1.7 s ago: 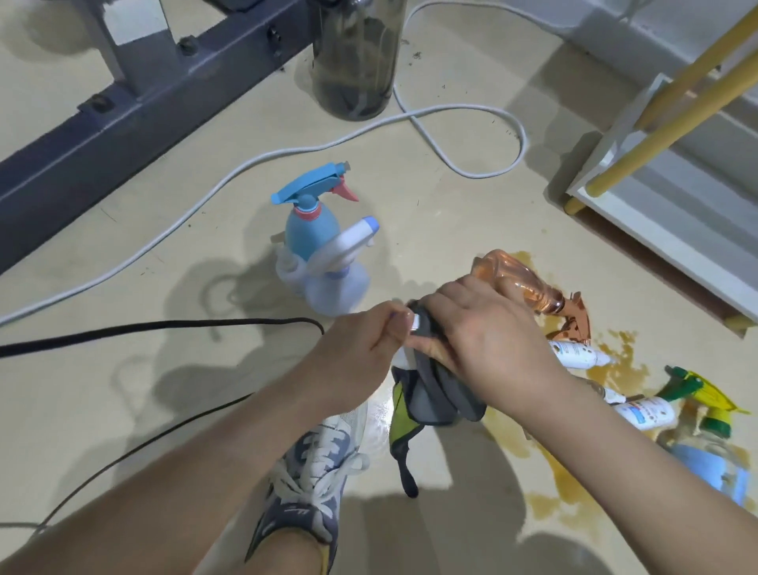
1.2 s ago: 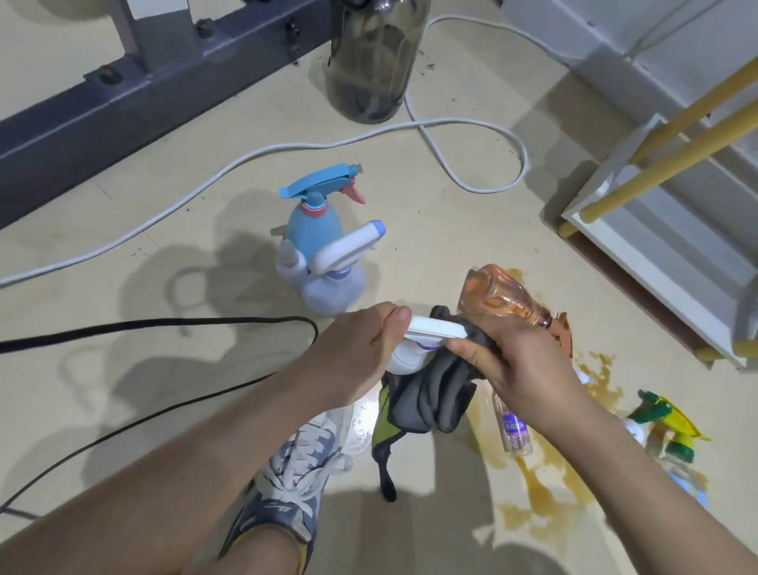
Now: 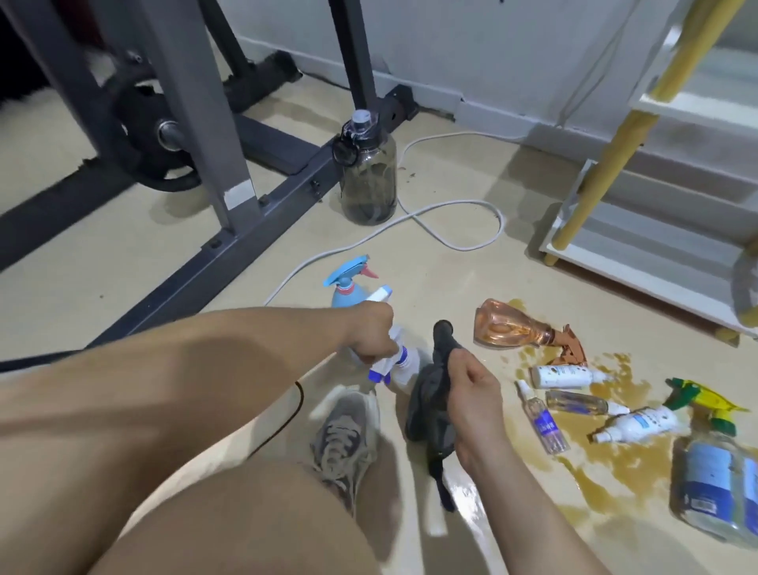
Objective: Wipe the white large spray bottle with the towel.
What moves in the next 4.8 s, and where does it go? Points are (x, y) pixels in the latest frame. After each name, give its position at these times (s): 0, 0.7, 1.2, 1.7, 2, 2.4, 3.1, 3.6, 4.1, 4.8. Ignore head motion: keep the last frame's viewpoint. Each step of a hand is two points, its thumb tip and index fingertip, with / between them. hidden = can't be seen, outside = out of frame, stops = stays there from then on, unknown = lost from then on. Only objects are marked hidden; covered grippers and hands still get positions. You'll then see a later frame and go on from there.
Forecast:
white large spray bottle with dark blue nozzle: (398, 362) (381, 372) (397, 373) (416, 370) (415, 381) (423, 376) (404, 363) (423, 386) (423, 388) (425, 363)
gray and green towel: (431, 403) (440, 371) (447, 377) (441, 417) (443, 419) (442, 417) (453, 388) (455, 427) (448, 426) (444, 401)
left hand: (395, 344)/(376, 346) (388, 349)/(377, 370) (395, 341)/(388, 367) (410, 361)/(399, 369) (411, 365)/(408, 381) (395, 381)/(418, 364) (392, 361)/(393, 359) (396, 394)/(411, 390) (408, 399)/(410, 412) (414, 341)/(415, 321)
right hand: (454, 357)/(454, 379) (398, 379)/(394, 353) (412, 403)/(410, 352) (423, 391)/(422, 382) (432, 386)/(428, 365) (437, 414)/(417, 397) (423, 385)/(418, 359) (474, 384)/(464, 373) (458, 374)/(448, 380) (457, 368)/(460, 358)

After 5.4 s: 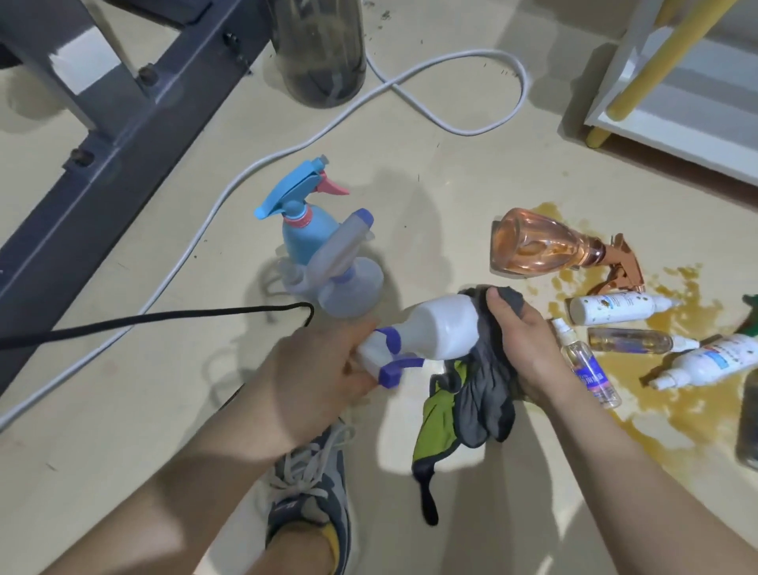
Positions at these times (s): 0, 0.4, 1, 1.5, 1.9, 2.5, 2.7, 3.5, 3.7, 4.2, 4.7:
white large spray bottle with dark blue nozzle: (424, 333) (451, 303) (406, 318) (365, 294) (412, 335) (401, 343) (461, 286) (453, 306) (508, 327) (509, 370) (504, 357)
gray and green towel: (474, 391) (458, 361) (470, 357) (445, 335) (446, 372) (433, 380) (434, 392) (448, 383) (444, 372) (442, 398) (461, 432)
left hand: (378, 372)/(381, 351) (381, 343)/(388, 360) (404, 329)/(381, 355) (331, 294)/(292, 339) (386, 330)/(352, 352) (383, 338)/(369, 372) (430, 287)/(424, 319) (423, 378)/(439, 359) (423, 374)/(444, 355) (390, 376)/(390, 376) (441, 397)/(447, 369)
right hand: (486, 290)/(472, 298) (375, 328)/(387, 287) (415, 311)/(409, 307) (479, 293)/(454, 288) (470, 271)/(454, 257) (415, 394)/(417, 297) (432, 317)/(450, 285) (445, 335)/(439, 298) (505, 357)/(484, 314) (494, 387)/(493, 349) (517, 329)/(501, 332)

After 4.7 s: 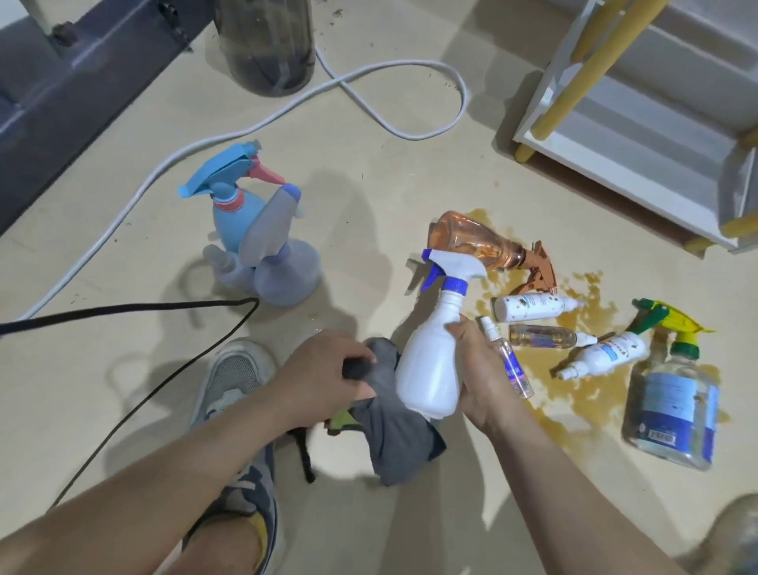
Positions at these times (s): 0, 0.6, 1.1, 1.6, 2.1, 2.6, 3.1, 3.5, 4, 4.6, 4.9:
white large spray bottle with dark blue nozzle: (432, 350) (424, 360) (405, 391) (387, 326) (389, 317) (389, 321) (368, 213) (374, 156) (345, 216) stops
gray and green towel: (388, 421) (360, 406) (362, 405) (343, 429) (387, 423) (418, 334) (393, 356) (350, 346) hidden hidden hidden
left hand: (370, 387)/(379, 361) (400, 311)/(398, 307) (390, 327)/(397, 324) (422, 296)/(395, 297) (371, 291)/(361, 278) (381, 280)/(372, 286) (344, 188)/(350, 176) (351, 207)/(374, 194) unknown
right hand: (444, 323)/(431, 326) (436, 293)/(438, 342) (408, 351)/(401, 352) (391, 351)/(404, 333) (418, 387)/(411, 370) (440, 291)/(429, 279) (410, 322)/(416, 301) (349, 360)/(336, 326) unknown

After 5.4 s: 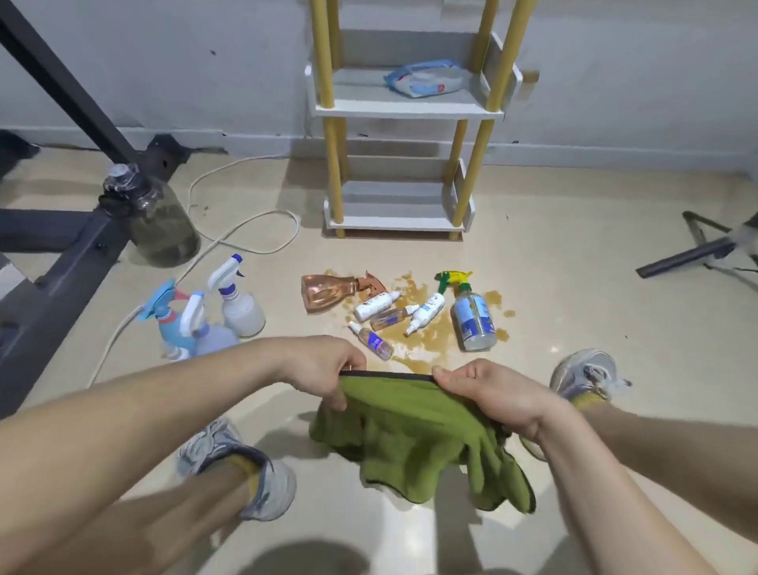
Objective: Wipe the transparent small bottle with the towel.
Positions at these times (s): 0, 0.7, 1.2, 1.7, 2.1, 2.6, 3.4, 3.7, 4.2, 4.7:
gray and green towel: (415, 433) (373, 385) (375, 375) (326, 341) (292, 324) (316, 381) (315, 388) (290, 361) (270, 347) (279, 351)
small transparent bottle with purple label: (373, 341) (375, 342) (385, 341) (315, 309) (282, 352) (259, 369) (258, 365) (259, 320) (258, 320) (259, 336)
left hand: (343, 405)/(349, 388) (347, 343)/(358, 333) (369, 349)/(361, 345) (323, 292)/(312, 315) (288, 334)/(277, 354) (261, 364)/(249, 367) (255, 343)/(258, 366) (255, 321)/(261, 320) (262, 317)/(252, 318) (261, 331)/(259, 318)
right hand: (428, 372)/(436, 415) (420, 382)/(415, 354) (427, 344)/(420, 334) (331, 293)/(319, 268) (281, 329)/(271, 309) (277, 371)/(254, 359) (275, 368)/(260, 354) (253, 331)/(237, 330) (259, 312)/(261, 286) (259, 302)/(271, 315)

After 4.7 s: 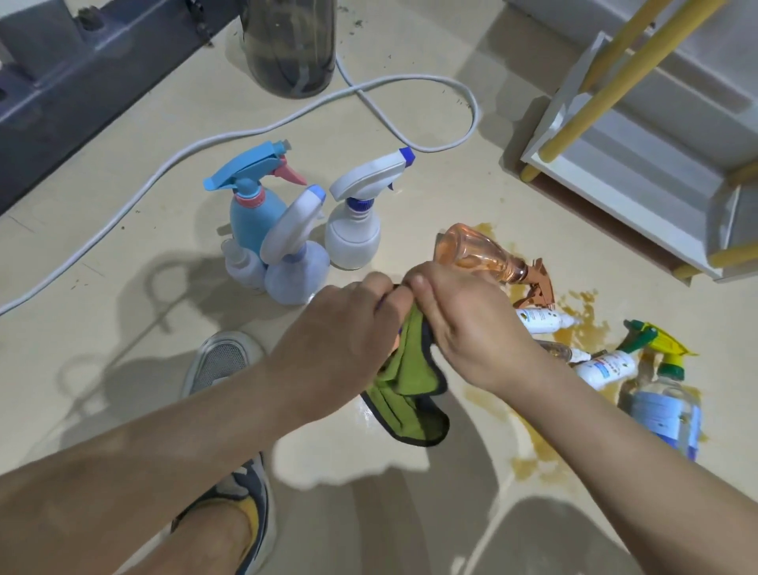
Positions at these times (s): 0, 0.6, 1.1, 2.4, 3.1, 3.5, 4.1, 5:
gray and green towel: (407, 379) (408, 394) (418, 377) (389, 351) (391, 393) (400, 378) (373, 330) (392, 344)
small transparent bottle with purple label: (379, 319) (370, 362) (415, 333) (369, 354) (363, 358) (401, 334) (370, 340) (334, 347)
left hand: (390, 323)/(396, 292) (409, 322)/(406, 352) (412, 343)/(411, 314) (397, 322)/(417, 321) (373, 336)/(364, 331) (403, 337)/(390, 357) (339, 334)/(357, 347) (320, 341)/(311, 339)
right hand: (417, 276)/(413, 294) (407, 365)/(398, 313) (461, 289)/(438, 332) (366, 345)/(377, 318) (384, 351)/(381, 342) (439, 297)/(433, 286) (351, 352)/(345, 307) (381, 313)/(379, 328)

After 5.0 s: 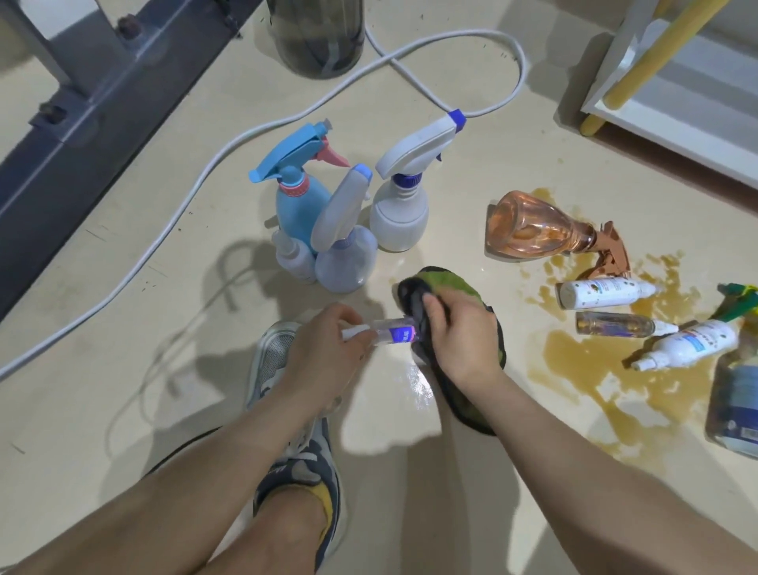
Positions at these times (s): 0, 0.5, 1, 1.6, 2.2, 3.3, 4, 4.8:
gray and green towel: (448, 326) (451, 306) (439, 320) (476, 335) (471, 335) (432, 333) (450, 334) (414, 325)
small transparent bottle with purple label: (388, 333) (400, 338) (366, 365) (366, 346) (367, 328) (413, 290) (402, 333) (365, 317)
left hand: (374, 327)/(365, 326) (375, 348)/(381, 340) (338, 368)/(354, 359) (344, 327)/(344, 335) (354, 315)/(354, 324) (411, 343)/(408, 333) (379, 297)/(364, 299) (337, 284)/(344, 320)
right hand: (435, 295)/(433, 311) (440, 311)/(438, 328) (378, 332)/(360, 311) (395, 355)/(385, 313) (388, 343)/(387, 306) (432, 284)/(410, 300) (466, 330)/(451, 264) (414, 322)/(399, 350)

